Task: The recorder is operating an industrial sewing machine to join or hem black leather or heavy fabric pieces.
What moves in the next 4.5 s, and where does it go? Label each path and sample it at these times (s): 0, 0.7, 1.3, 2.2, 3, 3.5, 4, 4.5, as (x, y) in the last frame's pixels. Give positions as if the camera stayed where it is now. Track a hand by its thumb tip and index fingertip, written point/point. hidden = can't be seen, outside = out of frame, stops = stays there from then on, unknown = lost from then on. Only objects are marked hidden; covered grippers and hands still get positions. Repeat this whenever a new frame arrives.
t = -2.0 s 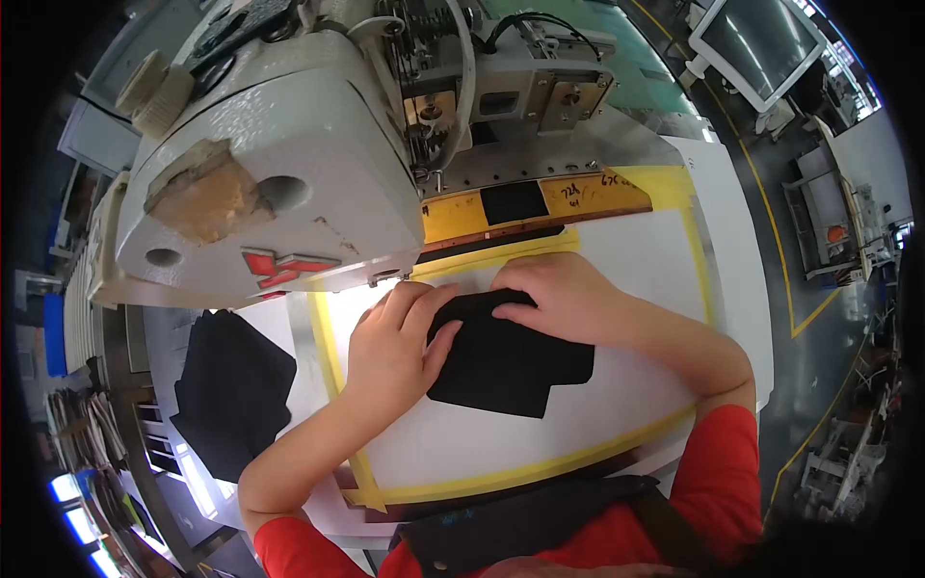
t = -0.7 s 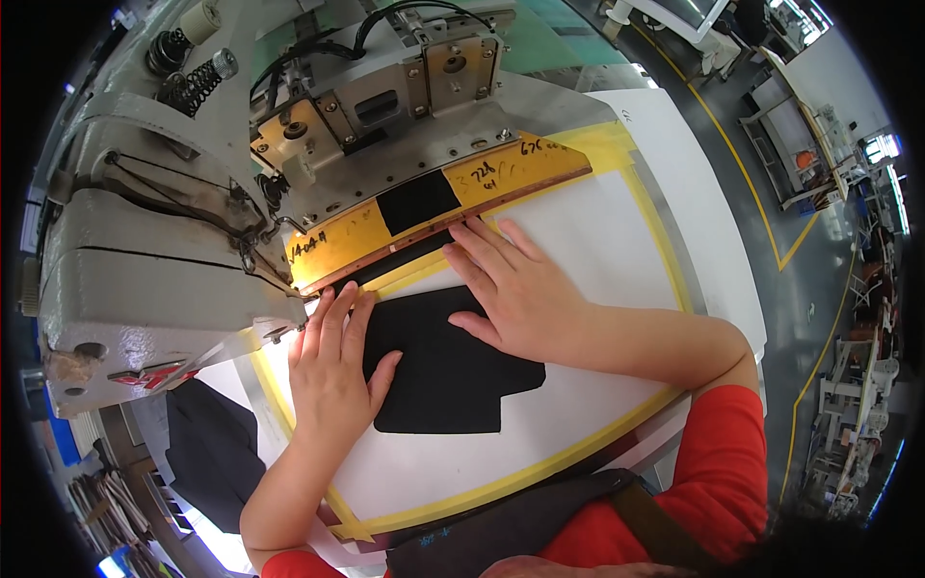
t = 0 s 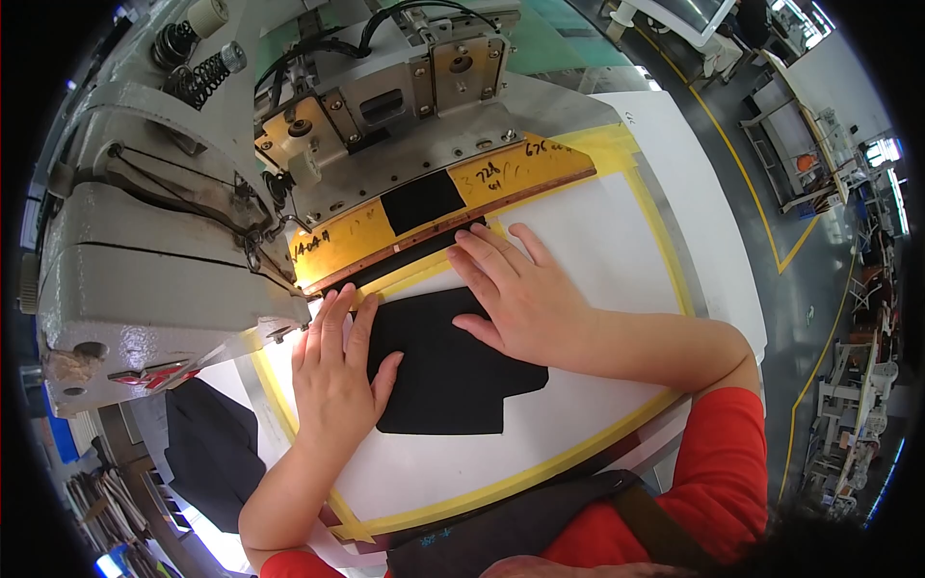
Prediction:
notched black fabric piece: (442, 364) (450, 382) (449, 326) (449, 319) (431, 322) stops
left hand: (385, 356)/(367, 296) (389, 353)/(380, 336) (415, 363)/(389, 311) (410, 362)/(381, 300) stops
right hand: (463, 320)/(460, 250) (467, 322)/(456, 309) (424, 258)/(442, 249) (479, 233)/(514, 224) (476, 305)/(451, 261) (459, 345)/(427, 289) (482, 316)/(462, 252) (471, 326)/(443, 269)

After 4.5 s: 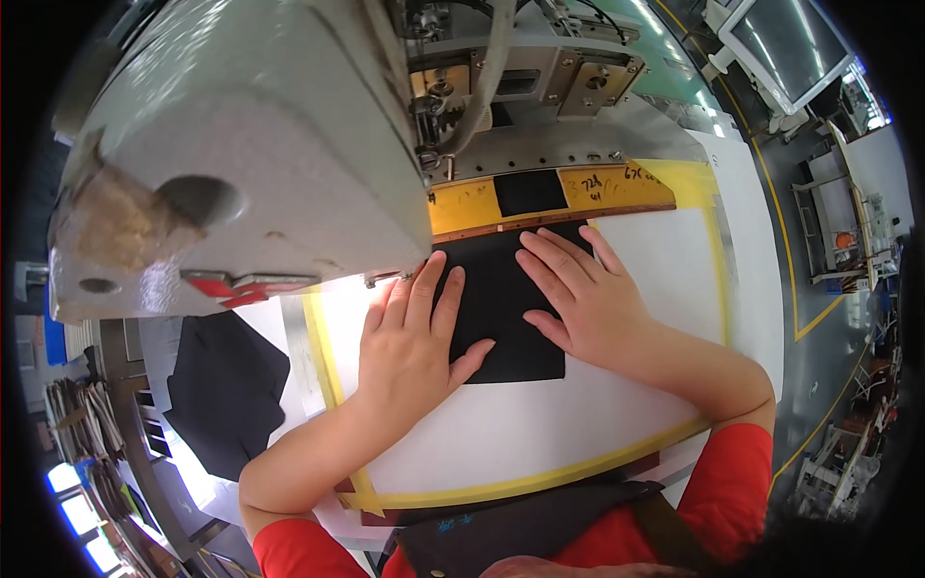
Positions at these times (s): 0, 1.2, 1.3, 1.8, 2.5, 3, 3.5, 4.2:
left hand: (474, 340)/(452, 271) (482, 342)/(455, 272) (479, 343)/(453, 274) (458, 343)/(445, 274) (471, 327)/(442, 273) (543, 327)/(536, 262) (548, 320)/(536, 258) (544, 316)/(536, 257)
right hand: (533, 316)/(524, 255) (536, 317)/(527, 255) (533, 318)/(524, 257) (523, 319)/(511, 257) (544, 318)/(539, 255) (574, 312)/(569, 252) (585, 303)/(570, 248) (582, 302)/(571, 248)

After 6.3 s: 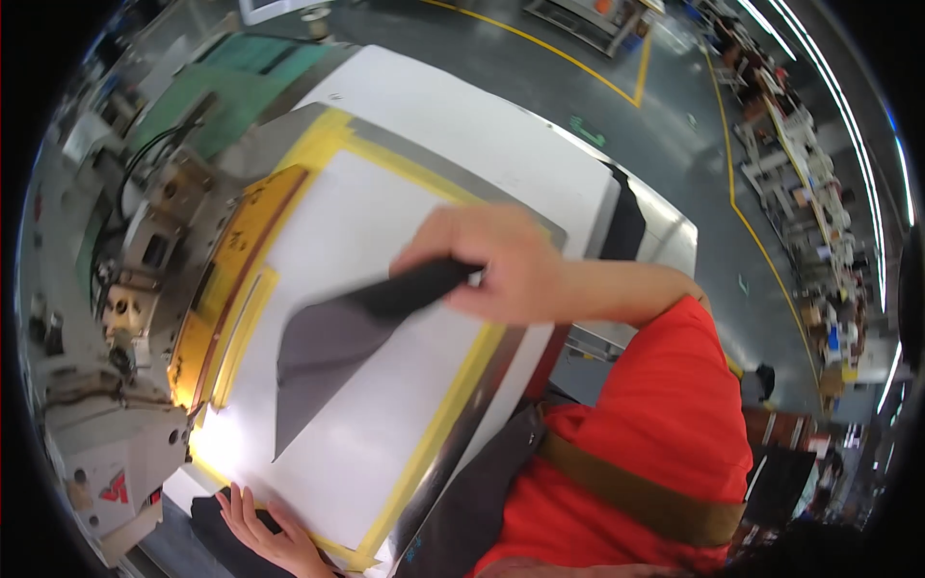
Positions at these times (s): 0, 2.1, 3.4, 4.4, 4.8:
stack of notched black fabric pieces: hidden outside outside outside (354, 547)
left hand: (266, 500)/(244, 484) outside outside outside (351, 552)/(303, 537)
right hand: (441, 285)/(411, 255) (302, 537)/(259, 539) (271, 508)/(253, 518) (283, 520)/(272, 528) (256, 404)/(269, 434)

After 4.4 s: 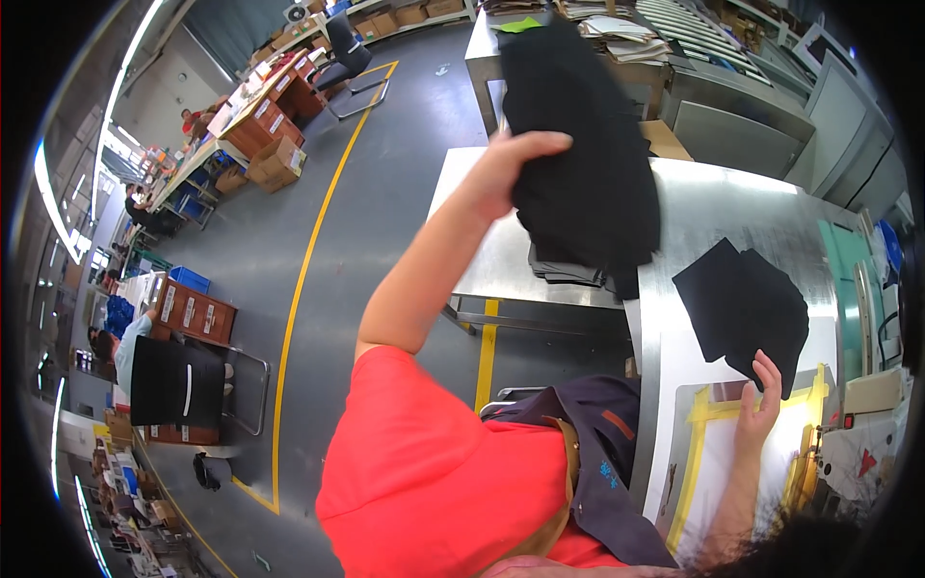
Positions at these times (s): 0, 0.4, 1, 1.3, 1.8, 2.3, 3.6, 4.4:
pile of black fabric panels: (744, 311) (744, 311) (744, 311) (744, 311) (744, 311) (744, 311) (729, 236) (759, 260)
stack of notched black fabric pieces: (581, 152) (726, 448) (716, 497) (699, 501) (677, 509) (660, 487) (670, 487) (670, 487)
left hand: (564, 134)/(577, 129) (725, 435)/(744, 397) (681, 489)/(681, 462) (708, 490)/(762, 438) (690, 499)/(734, 465) (694, 438)/(736, 405) (704, 249)/(712, 225) (744, 414)/(754, 416)
right hand: (749, 381)/(753, 362) (778, 469)/(762, 437) (734, 513)/(739, 484) (718, 524)/(734, 493) (702, 531)/(722, 502) (678, 505)/(714, 478) (742, 454)/(756, 436) (746, 450)/(757, 432)

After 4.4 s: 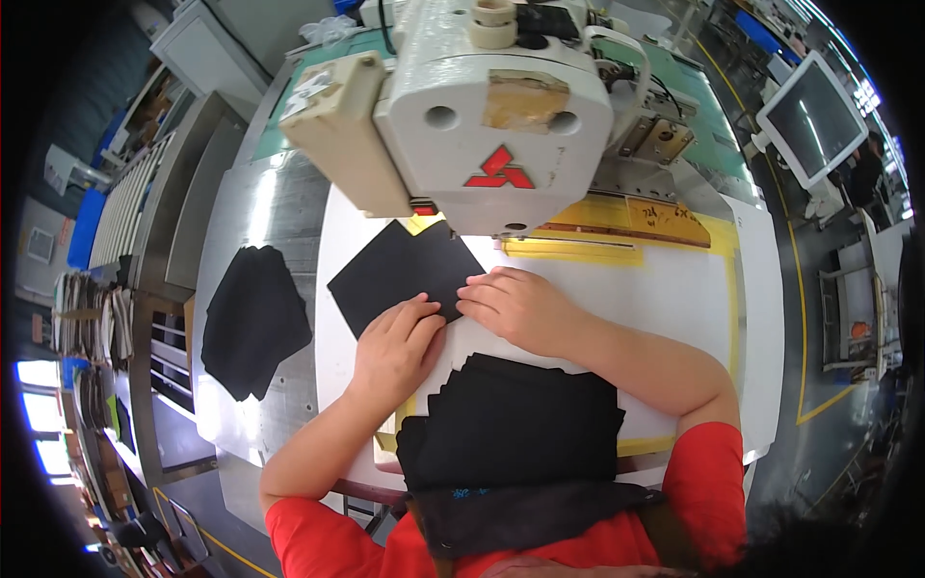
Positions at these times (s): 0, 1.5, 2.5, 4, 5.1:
black fabric panel: (405, 275) (564, 242) (568, 239) (574, 236) hidden
notched black fabric piece: hidden hidden hidden (536, 334) (574, 305)
left hand: (436, 328)/(437, 319) (532, 328)/(539, 266) (535, 328)/(540, 264) (493, 315)/(492, 312) (532, 322)/(531, 268)
right hand: (485, 315)/(463, 302) (573, 311)/(593, 256) unknown

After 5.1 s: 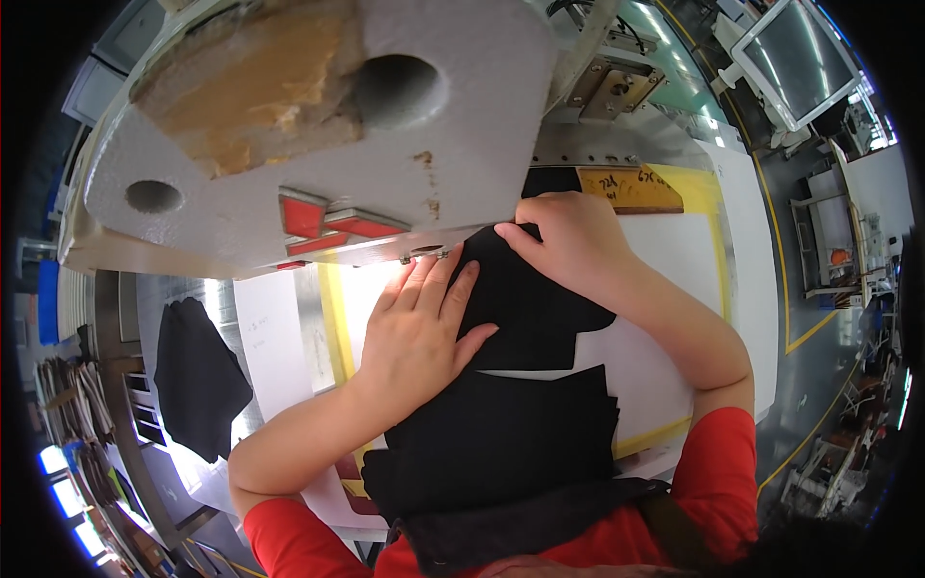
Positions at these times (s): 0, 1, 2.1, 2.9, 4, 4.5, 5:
notched black fabric piece: (528, 301) (523, 303) (511, 298) (506, 296) (510, 299) (510, 298) (500, 303)
left hand: (481, 327)/(470, 267) (477, 318)/(476, 255) (467, 314)/(474, 252) (472, 316)/(475, 254) (483, 324)/(474, 257) (474, 324)/(472, 258) (464, 325)/(464, 257)
right hand: (501, 230)/(527, 229) (516, 222)/(556, 221) (531, 302)/(533, 244) unknown

